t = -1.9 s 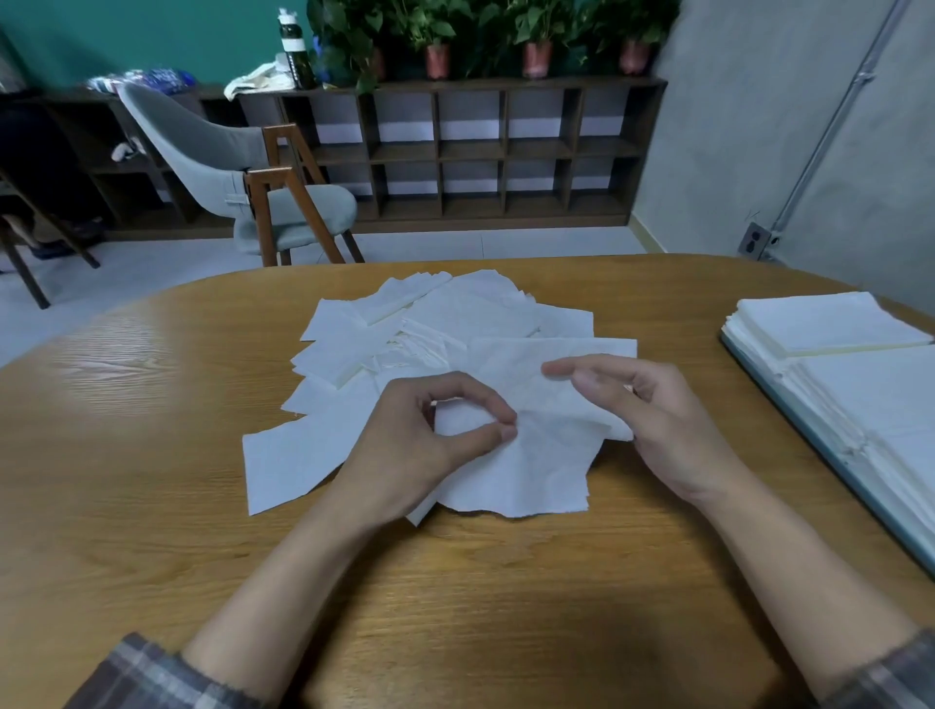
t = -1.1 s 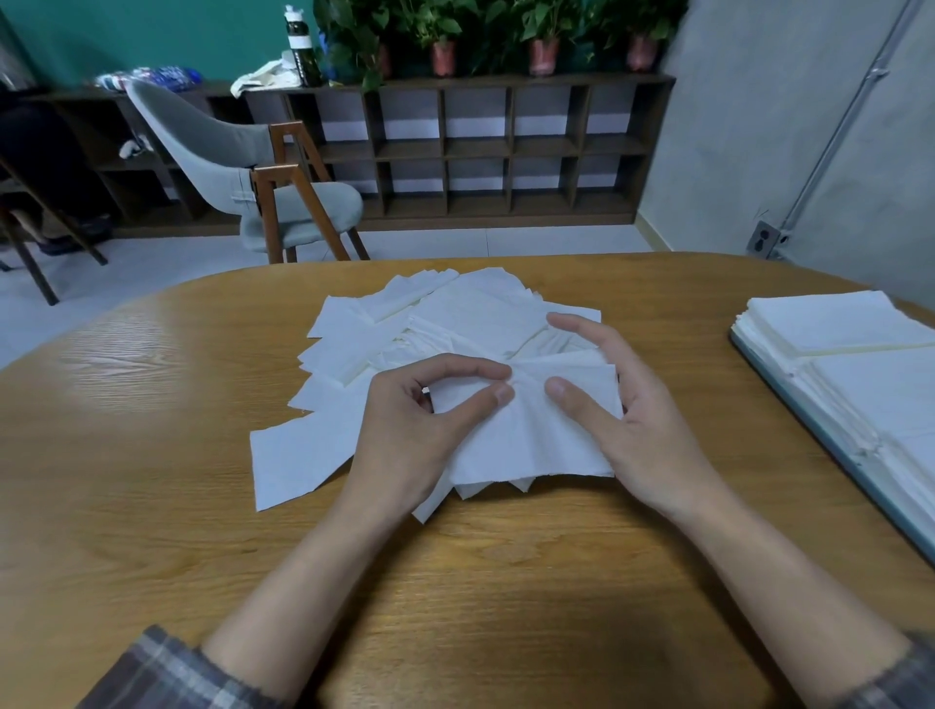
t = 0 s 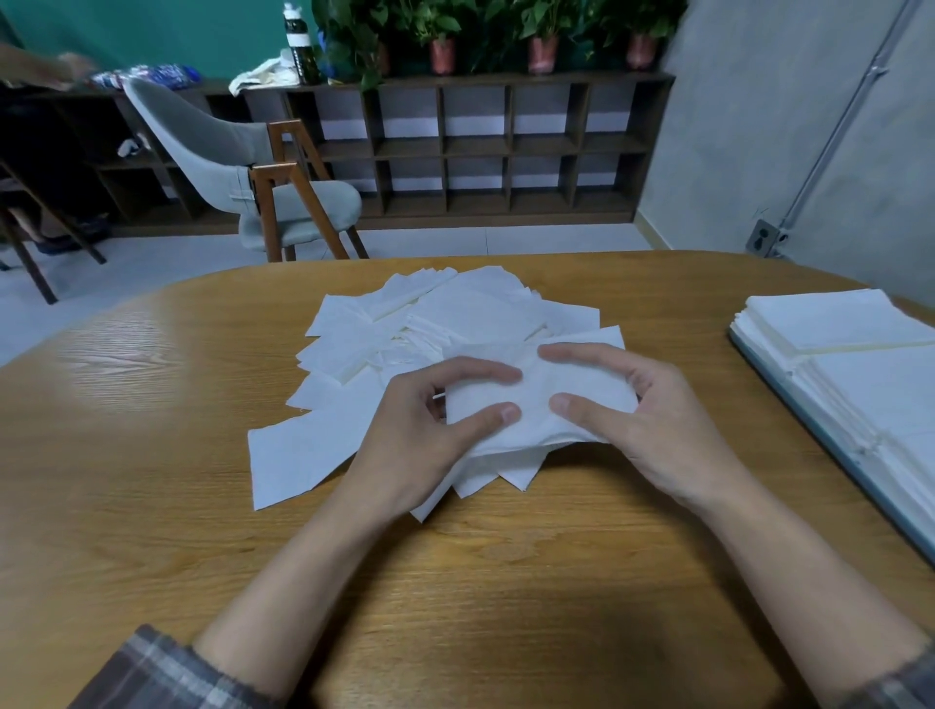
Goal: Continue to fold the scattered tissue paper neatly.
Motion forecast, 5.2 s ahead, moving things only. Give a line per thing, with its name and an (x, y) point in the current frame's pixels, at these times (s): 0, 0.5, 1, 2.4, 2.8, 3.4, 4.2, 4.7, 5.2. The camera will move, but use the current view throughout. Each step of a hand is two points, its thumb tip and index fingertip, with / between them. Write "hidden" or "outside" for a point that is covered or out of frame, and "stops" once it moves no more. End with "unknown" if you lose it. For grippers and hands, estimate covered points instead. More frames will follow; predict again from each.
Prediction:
stack of folded white tissues: (536, 395) (534, 397) (587, 358) (535, 404) (537, 398) (547, 391) (580, 367) (571, 369) (557, 347)
white tissue sheet: hidden hidden (498, 441) (526, 408) (536, 403) hidden hidden hidden hidden
white tissue sheet: hidden hidden hidden hidden hidden hidden (505, 444) (499, 439) (542, 415)
left hand: (509, 409)/(515, 382) (517, 427)/(514, 370) (528, 482)/(520, 446) (509, 394)/(467, 311) (511, 407)/(519, 389) (508, 390)/(476, 320) (528, 465)/(520, 462) (520, 444)/(520, 445) (450, 348)/(458, 378)
right hand: (556, 398)/(545, 354) (557, 412)/(536, 354) (615, 363)/(593, 325) (569, 371)/(553, 366) (562, 388)/(545, 359) (572, 380)/(585, 307) (602, 371)/(582, 344) (598, 375)/(572, 342) (629, 322)/(562, 355)

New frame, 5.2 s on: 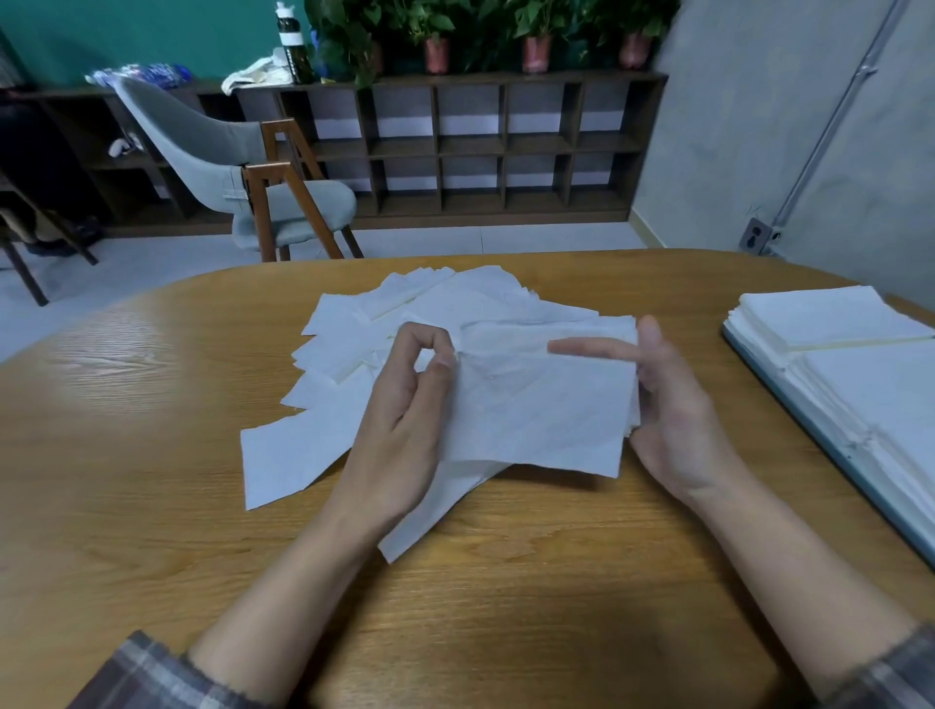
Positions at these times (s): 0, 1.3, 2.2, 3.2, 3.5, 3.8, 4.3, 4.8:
stack of folded white tissues: (552, 345) (559, 377) (549, 386) (522, 418) (524, 418) (552, 394) (570, 380) (553, 412)
white tissue sheet: (538, 412) (551, 383) hidden hidden hidden hidden hidden hidden
white tissue sheet: (435, 500) (435, 500) (505, 442) (518, 419) hidden hidden hidden hidden
white tissue sheet: hidden hidden hidden hidden hidden (421, 391) (430, 402) (492, 420)
white tissue sheet: (298, 450) (298, 450) (298, 450) (298, 450) (298, 450) (298, 450) (299, 463) (347, 462)
left hand: (446, 346)/(454, 376) (508, 430)/(474, 359) (516, 420)/(516, 393) (500, 379)/(490, 355) (487, 383)/(468, 347) (437, 409)/(419, 352) (444, 392)/(443, 384) (495, 381)/(492, 379)
right hand: (624, 319)/(558, 352) (578, 383)/(558, 358) (546, 404)/(551, 399) (548, 404)/(562, 310) (547, 408)/(530, 386) (574, 391)/(552, 368) (591, 377)/(569, 355) (530, 398)/(521, 388)

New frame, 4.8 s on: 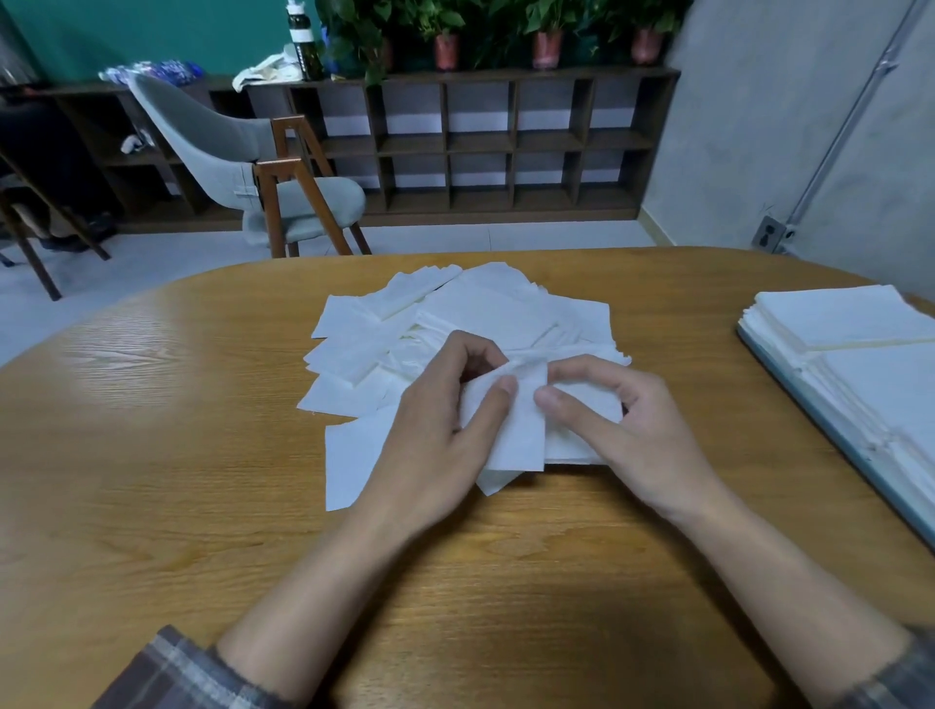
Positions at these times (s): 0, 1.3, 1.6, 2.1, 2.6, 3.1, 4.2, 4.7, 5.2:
stack of folded white tissues: (567, 409) (549, 411) (535, 419) (533, 427) (537, 413) (541, 413) (565, 453) (531, 454) (525, 446)
white tissue sheet: (505, 417) (527, 443) (533, 421) (533, 427) hidden hidden hidden hidden hidden
white tissue sheet: (365, 456) (377, 476) (377, 476) (377, 476) (377, 476) (377, 476) (484, 492) (519, 447) (525, 445)
left hand: (508, 378)/(506, 375) (512, 396)/(519, 382) (509, 405)/(504, 387) (516, 417)/(508, 376) (506, 395)/(499, 376) (454, 451)/(467, 429) (522, 410)/(514, 364) (513, 426)/(509, 373) (517, 429)/(509, 358)
right hand: (544, 395)/(534, 385) (546, 402)/(533, 398) (555, 398)/(543, 382) (548, 398)/(558, 326) (557, 404)/(568, 329) (572, 409)/(543, 395) (525, 431)/(524, 443) (531, 433)/(524, 379) (536, 427)/(534, 338)

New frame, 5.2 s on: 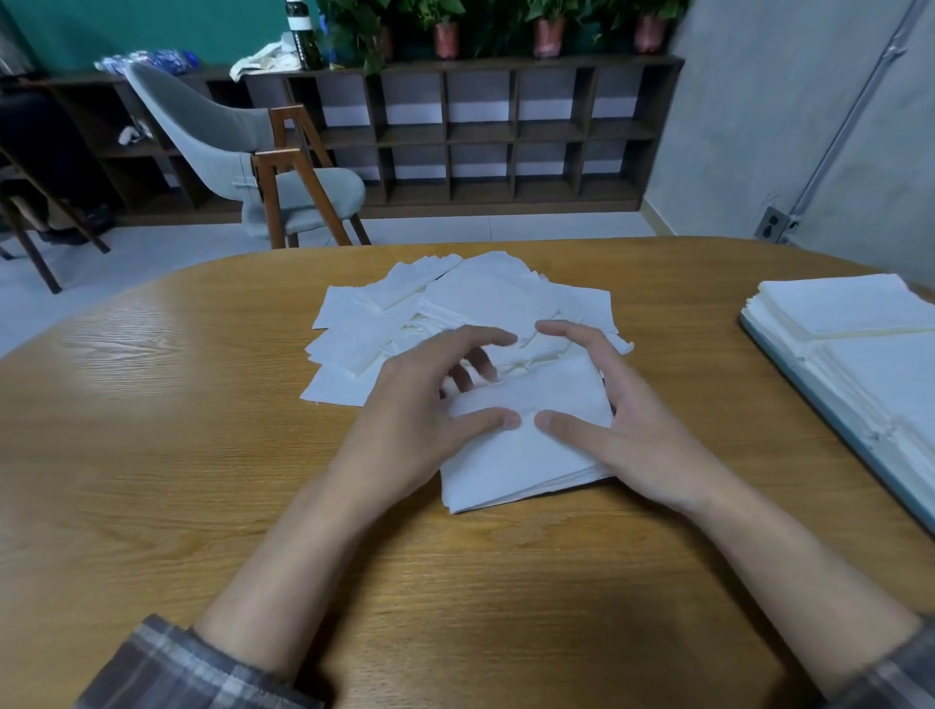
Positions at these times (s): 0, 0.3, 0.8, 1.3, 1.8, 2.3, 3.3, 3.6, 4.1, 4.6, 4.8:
stack of folded white tissues: (526, 434) (542, 392) (594, 349) (587, 354) (588, 354) (551, 376) (545, 388) (572, 369) (577, 365) (577, 346) (548, 388)
white tissue sheet: hidden hidden (520, 430) (519, 429) (535, 426) (542, 385) (542, 385) hidden hidden hidden hidden
white tissue sheet: hidden hidden hidden hidden hidden (511, 460) (511, 460) (511, 460) (535, 443) (537, 411) (543, 395)
left hand: (518, 418)/(510, 347) (504, 381)/(495, 332) (523, 445)/(511, 404) (513, 428)/(511, 435) (505, 427)/(508, 443) (449, 338)/(451, 368) (456, 344)/(459, 354) (540, 454)/(518, 441) (535, 446)/(532, 457) (488, 362)/(490, 390) (480, 354)/(482, 383)
right hand: (537, 416)/(536, 326) (559, 381)/(593, 286) (610, 358)/(590, 329) (607, 362)/(586, 337) (604, 363)/(583, 336) (629, 315)/(560, 335) (569, 362)/(579, 293) (603, 360)/(619, 283) (604, 359)/(575, 354) (601, 350)/(571, 349) (624, 344)/(546, 361)

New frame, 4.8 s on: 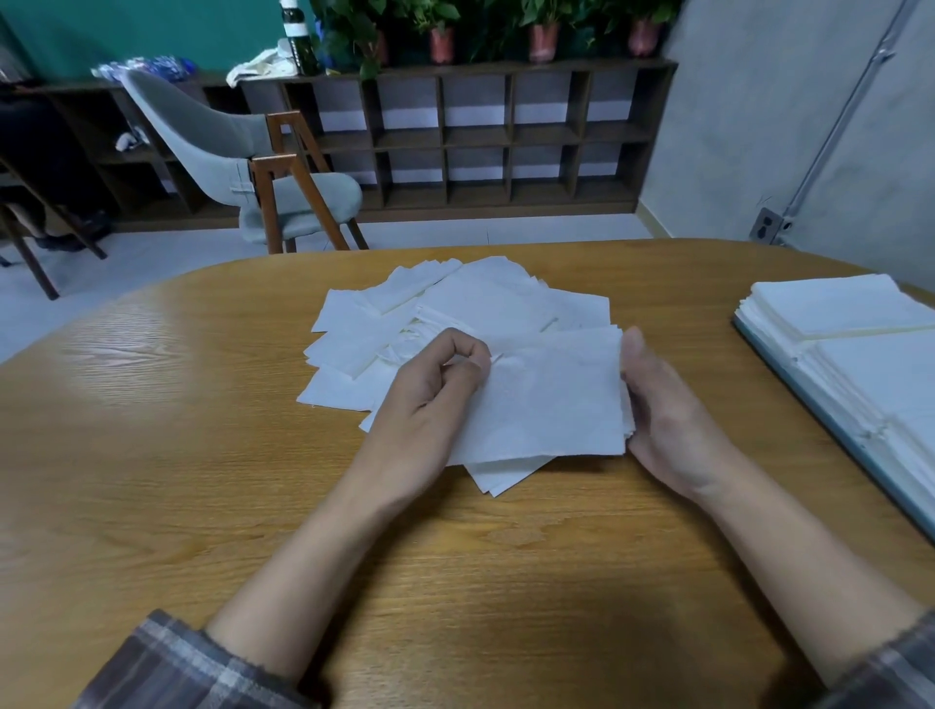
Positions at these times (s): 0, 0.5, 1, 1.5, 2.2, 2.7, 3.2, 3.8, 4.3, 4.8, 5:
stack of folded white tissues: (544, 390) (526, 407) (544, 390) (565, 367) (567, 369) (542, 395) (528, 401) (539, 384) (561, 367) (556, 360) (543, 378)
white tissue sheet: hidden hidden (513, 461) (513, 461) (548, 459) (534, 401) (529, 400) hidden hidden hidden hidden
white tissue sheet: hidden hidden hidden hidden hidden (507, 472) (507, 472) (507, 472) (540, 438) (541, 412) (530, 414)
left hand: (475, 358)/(478, 386) (499, 377)/(481, 346) (485, 341)/(472, 319) (510, 404)/(499, 370) (519, 466)/(503, 475) (486, 358)/(494, 362) (492, 363)/(479, 342) (513, 390)/(480, 313) (541, 454)/(539, 456) (514, 404)/(521, 380) (511, 389)/(507, 360)
right hand: (616, 347)/(542, 363) (551, 391)/(533, 351) (567, 369)/(611, 267) (586, 373)/(567, 337) (589, 370)/(570, 336) (586, 347)/(547, 362) (552, 388)/(555, 313) (560, 396)/(547, 361) (583, 378)/(564, 345) (586, 354)/(564, 349) (578, 361)/(549, 363)

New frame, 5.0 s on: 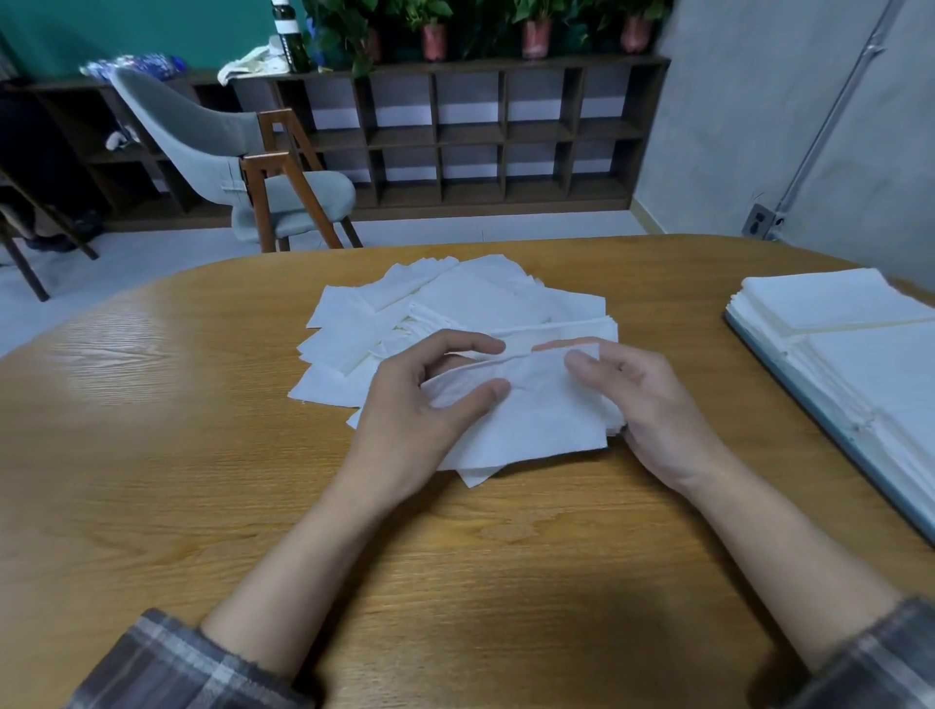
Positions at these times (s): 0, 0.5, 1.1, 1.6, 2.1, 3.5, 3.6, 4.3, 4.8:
stack of folded white tissues: (535, 374) (519, 401) (527, 375) (566, 357) (559, 361) (553, 363) (555, 364) (536, 383) (513, 407)
white tissue sheet: hidden hidden (505, 452) (505, 452) (533, 429) hidden hidden hidden hidden
white tissue sheet: hidden hidden hidden hidden hidden (522, 429) (522, 428) (507, 405) (513, 403)
left hand: (503, 385)/(498, 356) (497, 376)/(480, 341) (485, 372)/(462, 306) (535, 454)/(528, 437) (508, 423)/(507, 430) (517, 445)/(511, 452) (514, 440)/(507, 443) (477, 360)/(481, 363) (501, 380)/(487, 343)
right hand: (569, 357)/(540, 359) (541, 382)/(530, 345) (563, 372)/(553, 324) (585, 360)/(566, 343) (582, 367)/(559, 346) (584, 375)/(552, 370) (586, 374)/(551, 364) (549, 379)/(532, 378) (534, 394)/(523, 329)

